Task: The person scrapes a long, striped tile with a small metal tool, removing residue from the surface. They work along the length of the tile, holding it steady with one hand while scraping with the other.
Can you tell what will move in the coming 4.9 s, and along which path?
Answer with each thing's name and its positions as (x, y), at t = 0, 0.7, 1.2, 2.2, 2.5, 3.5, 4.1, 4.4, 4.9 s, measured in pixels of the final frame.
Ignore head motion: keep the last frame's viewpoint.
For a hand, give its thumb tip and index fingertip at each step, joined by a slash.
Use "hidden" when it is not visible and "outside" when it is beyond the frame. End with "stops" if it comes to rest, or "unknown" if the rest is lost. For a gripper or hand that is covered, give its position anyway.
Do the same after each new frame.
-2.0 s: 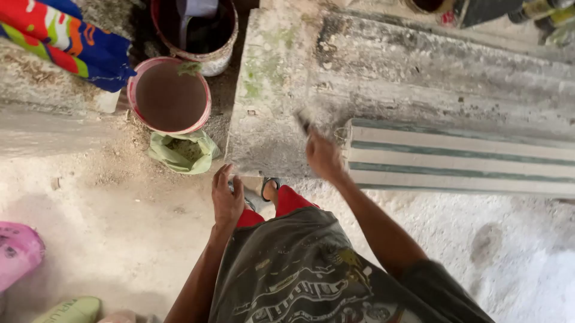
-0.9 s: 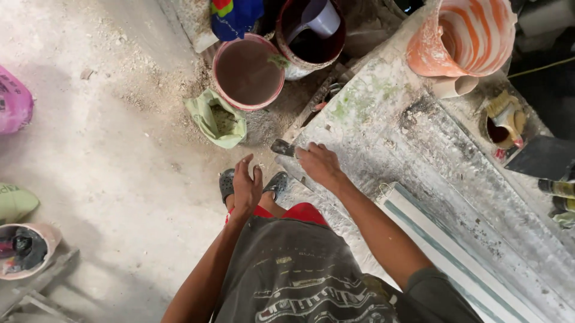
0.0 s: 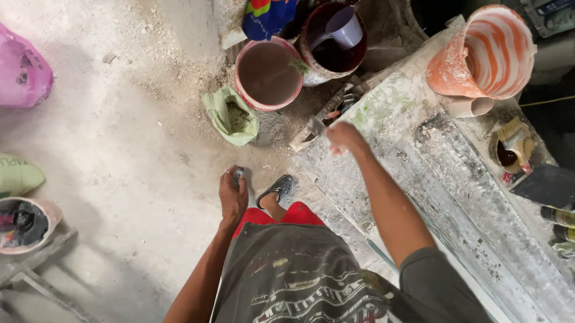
small metal scraper: (323, 131) (418, 178) (384, 188) (403, 98) (369, 170) (402, 95) (386, 96) (411, 87) (408, 87)
left hand: (242, 179)/(238, 167) (279, 171)/(275, 159) (300, 166)/(299, 155) (295, 167)/(292, 155) (286, 177)/(283, 165) (282, 174)/(278, 162) (277, 173)/(274, 161) (269, 181)/(264, 171) (273, 172)/(270, 160)
right hand: (325, 134)/(332, 144) (420, 190)/(423, 177) (381, 199)/(387, 191) (402, 109)/(407, 98) (365, 181)/(371, 171) (401, 102)/(398, 98) (376, 107)/(382, 98) (407, 97)/(404, 89) (406, 97)/(407, 88)

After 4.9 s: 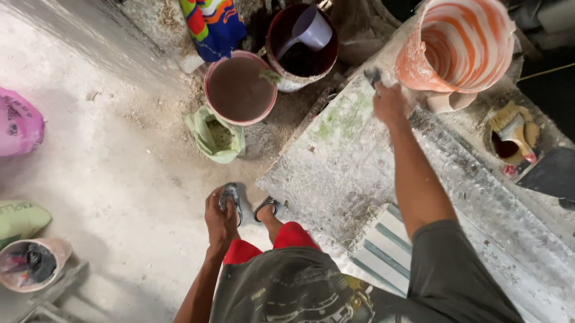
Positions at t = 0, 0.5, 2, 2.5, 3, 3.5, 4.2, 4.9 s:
small metal scraper: (376, 84) (335, 134) (329, 140) (355, 207) (344, 220) (333, 233) (274, 196) (322, 225)
left hand: (232, 201)/(227, 188) (232, 207)/(228, 194) (205, 229)/(201, 215) (211, 224)/(207, 212) (205, 213)/(203, 200) (210, 213)/(211, 200) (213, 217)/(214, 203) (210, 214)/(208, 200)
right hand: (376, 96)/(376, 85) (337, 139)/(343, 158) (323, 152)/(324, 143) (340, 211)/(351, 205) (323, 223)/(335, 219) (321, 229)/(323, 229) (269, 219)/(277, 215) (304, 222)/(301, 224)

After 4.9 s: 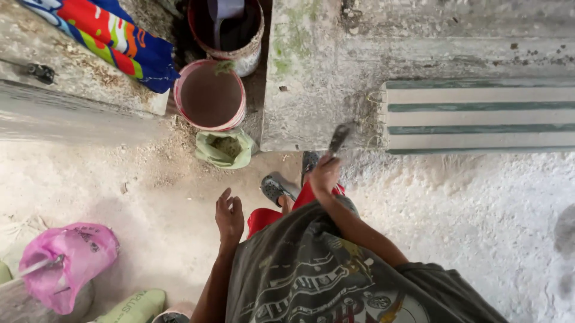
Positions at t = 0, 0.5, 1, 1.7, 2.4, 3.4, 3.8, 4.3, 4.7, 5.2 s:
small metal scraper: (334, 146) (319, 129) (271, 126) (274, 134) (273, 119) (418, 245) (465, 255) (534, 216) (530, 145) (510, 89)
left hand: (237, 199)/(230, 191) (238, 200)/(231, 192) (245, 198)/(238, 190) (251, 196)/(242, 189) (251, 203)/(243, 198) (300, 151)/(299, 161) (440, 132)/(439, 105) (442, 129)/(439, 104) (442, 130)/(439, 105) (441, 107)/(400, 104)
right hand: (316, 154)/(318, 158) (308, 141)/(318, 140) (279, 128)/(286, 126) (279, 132)/(285, 129) (286, 123)/(286, 118) (415, 246)/(413, 246) (464, 251)/(455, 255) (531, 216)/(522, 217) (528, 151)/(522, 150) (516, 93)/(504, 86)

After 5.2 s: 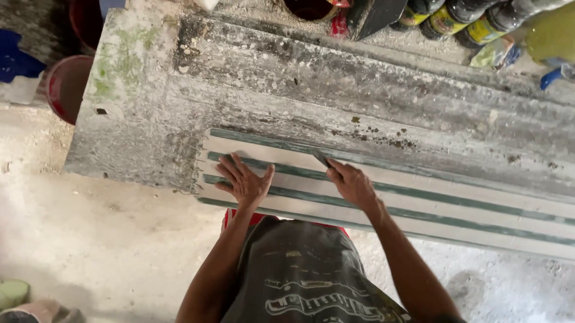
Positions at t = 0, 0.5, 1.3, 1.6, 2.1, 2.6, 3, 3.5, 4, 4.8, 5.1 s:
small metal scraper: (327, 164) (275, 137) (394, 162) (358, 155) (507, 183) (486, 179) (556, 178) outside outside outside outside
left hand: (271, 164)/(233, 152) (279, 176)/(234, 155) (280, 175)/(236, 152) (279, 167)/(237, 152) (396, 178)/(370, 160) (419, 174)/(397, 163) (427, 175)/(401, 164) (524, 215)/(503, 203) outside outside outside
right hand: (328, 169)/(327, 159) (279, 137)/(274, 133) (398, 172)/(398, 170) (365, 157)/(367, 159) (509, 188)/(506, 190) (492, 181)/(482, 180) (567, 189)/(569, 195) outside outside outside outside

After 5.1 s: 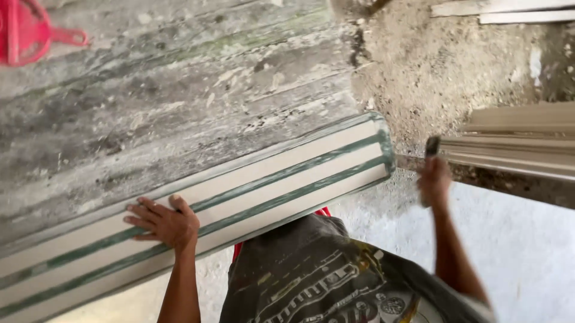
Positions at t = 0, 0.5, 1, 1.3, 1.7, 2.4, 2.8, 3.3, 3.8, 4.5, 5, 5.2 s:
small metal scraper: (431, 156) (385, 222) (391, 192) (396, 162) (390, 146) (396, 148) (399, 154) (393, 128) (392, 119) (396, 158) (384, 121) (392, 145)
left hand: (173, 194)/(139, 196) (171, 194)/(140, 195) (275, 172)/(253, 156) (321, 158)/(304, 142) (324, 156)/(306, 141) (322, 157)/(305, 140) (323, 159)/(306, 143) (322, 154)/(303, 138) (322, 154)/(304, 138) (322, 154)/(306, 139) stops
right hand: (429, 157)/(424, 161) (378, 222)/(385, 214) (386, 196)/(390, 184) (389, 171)/(388, 158) (384, 155)/(381, 143) (386, 155)/(383, 145) (391, 162)/(387, 152) (386, 142)/(382, 132) (385, 134)/(382, 128) (387, 167)/(384, 154) (379, 133)/(375, 124) (388, 153)/(384, 143)

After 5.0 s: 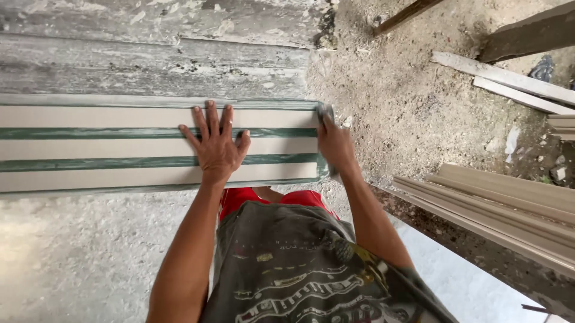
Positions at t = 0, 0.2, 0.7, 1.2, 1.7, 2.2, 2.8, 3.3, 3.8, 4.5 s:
small metal scraper: (326, 119) (327, 148) (332, 159) (332, 187) (326, 178) (324, 189) (325, 191) (328, 179) (328, 162) (336, 154)
left hand: (246, 131)/(229, 105) (246, 133)/(229, 107) (248, 131)/(230, 106) (250, 130)/(234, 105) (249, 131)/(234, 106) (248, 131)/(233, 107) (247, 132)/(232, 107) (246, 132)/(231, 107) (246, 133)/(231, 107) (198, 211)/(176, 198)
right hand: (317, 130)/(318, 121) (318, 154)/(321, 144) (322, 169)/(323, 158) (324, 196)/(328, 182) (316, 189)/(321, 177) (315, 194)/(319, 181) (315, 196)/(320, 182) (319, 186)/(323, 174) (319, 168)/(321, 157) (336, 150)/(330, 149)

